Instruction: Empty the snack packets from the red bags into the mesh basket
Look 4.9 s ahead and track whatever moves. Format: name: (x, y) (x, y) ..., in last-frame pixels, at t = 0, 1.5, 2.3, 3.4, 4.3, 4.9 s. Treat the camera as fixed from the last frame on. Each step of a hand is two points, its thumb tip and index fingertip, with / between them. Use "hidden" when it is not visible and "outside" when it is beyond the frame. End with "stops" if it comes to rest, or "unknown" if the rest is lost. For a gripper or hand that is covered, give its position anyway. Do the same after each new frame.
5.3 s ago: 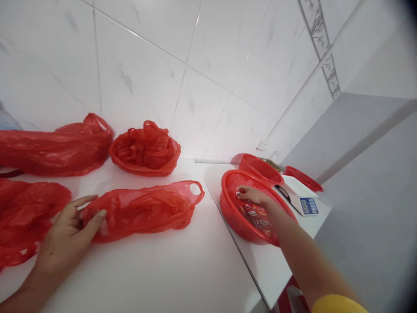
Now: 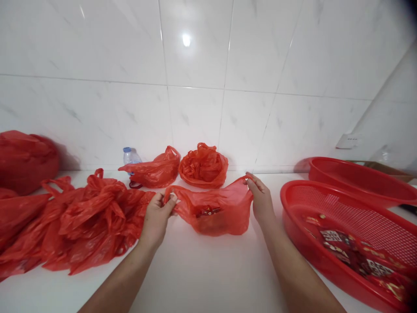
red plastic bag: (212, 211) (209, 211) (208, 218) (207, 221) (211, 218) (210, 218)
left hand: (178, 196)/(176, 193) (196, 187)/(192, 175) (195, 211)/(200, 210) (191, 213)/(193, 215) (198, 214)/(200, 216) (194, 211)/(196, 212)
right hand: (249, 180)/(245, 183) (203, 191)/(200, 191) (207, 195)/(206, 208) (207, 217)/(200, 204) (217, 211)/(208, 205) (212, 204)/(206, 198)

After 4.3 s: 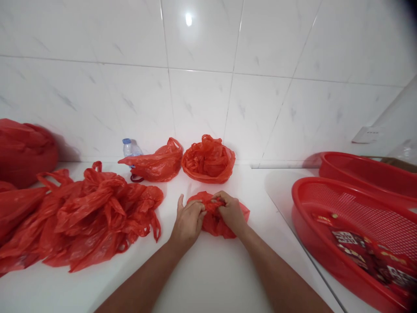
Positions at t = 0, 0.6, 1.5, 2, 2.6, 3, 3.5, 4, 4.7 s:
red plastic bag: (216, 217) (216, 217) (224, 208) (221, 210) (211, 218) (211, 219) (207, 214) (212, 218) (159, 202)
left hand: (203, 212)/(204, 213) (198, 208)/(201, 209) (199, 214)/(201, 217) (212, 226)/(199, 190) (214, 214)/(215, 205) (213, 207)/(213, 210) unknown
right hand: (223, 209)/(214, 202) (218, 201)/(211, 195) (250, 191)/(247, 187) (242, 187)/(235, 184) (209, 209)/(210, 210) (210, 205)/(213, 211) (210, 211)/(208, 207) (214, 207)/(210, 202) (212, 206)/(211, 205)

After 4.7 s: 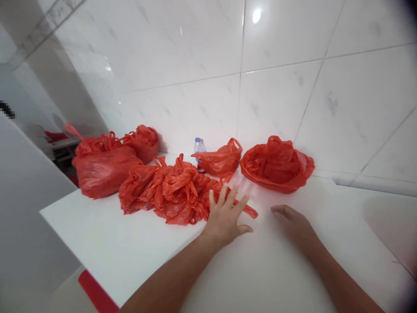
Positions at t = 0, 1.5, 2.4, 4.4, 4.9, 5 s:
red plastic bag: (136, 188) (134, 187) (114, 173) hidden hidden hidden
left hand: (248, 226)/(244, 195) (157, 186)/(159, 182) (112, 172)/(108, 173) unknown

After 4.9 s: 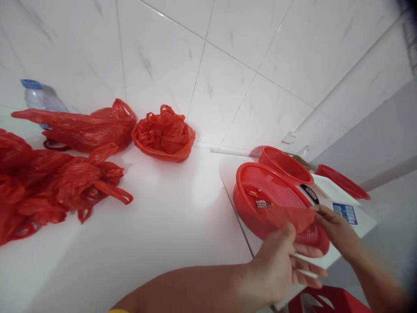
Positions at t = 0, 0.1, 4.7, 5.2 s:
red plastic bag: (287, 220) (291, 215) (149, 238) (160, 208)
left hand: (285, 223)/(312, 243) (313, 249)/(323, 268) unknown
right hand: (309, 211)/(306, 215) (318, 203)/(316, 207) (164, 254)/(161, 250) (188, 201)/(177, 195)

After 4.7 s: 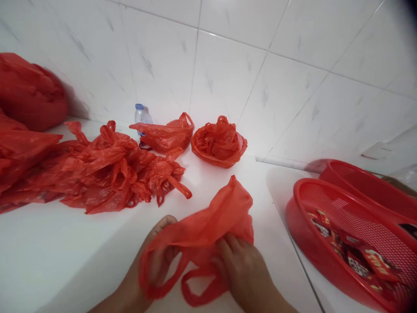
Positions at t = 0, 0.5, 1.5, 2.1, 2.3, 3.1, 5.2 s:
red plastic bag: (208, 233) (222, 208) (238, 208) (221, 203) (217, 202) (223, 193) (225, 190)
right hand: (222, 253)/(219, 248) (241, 207)/(230, 199) unknown

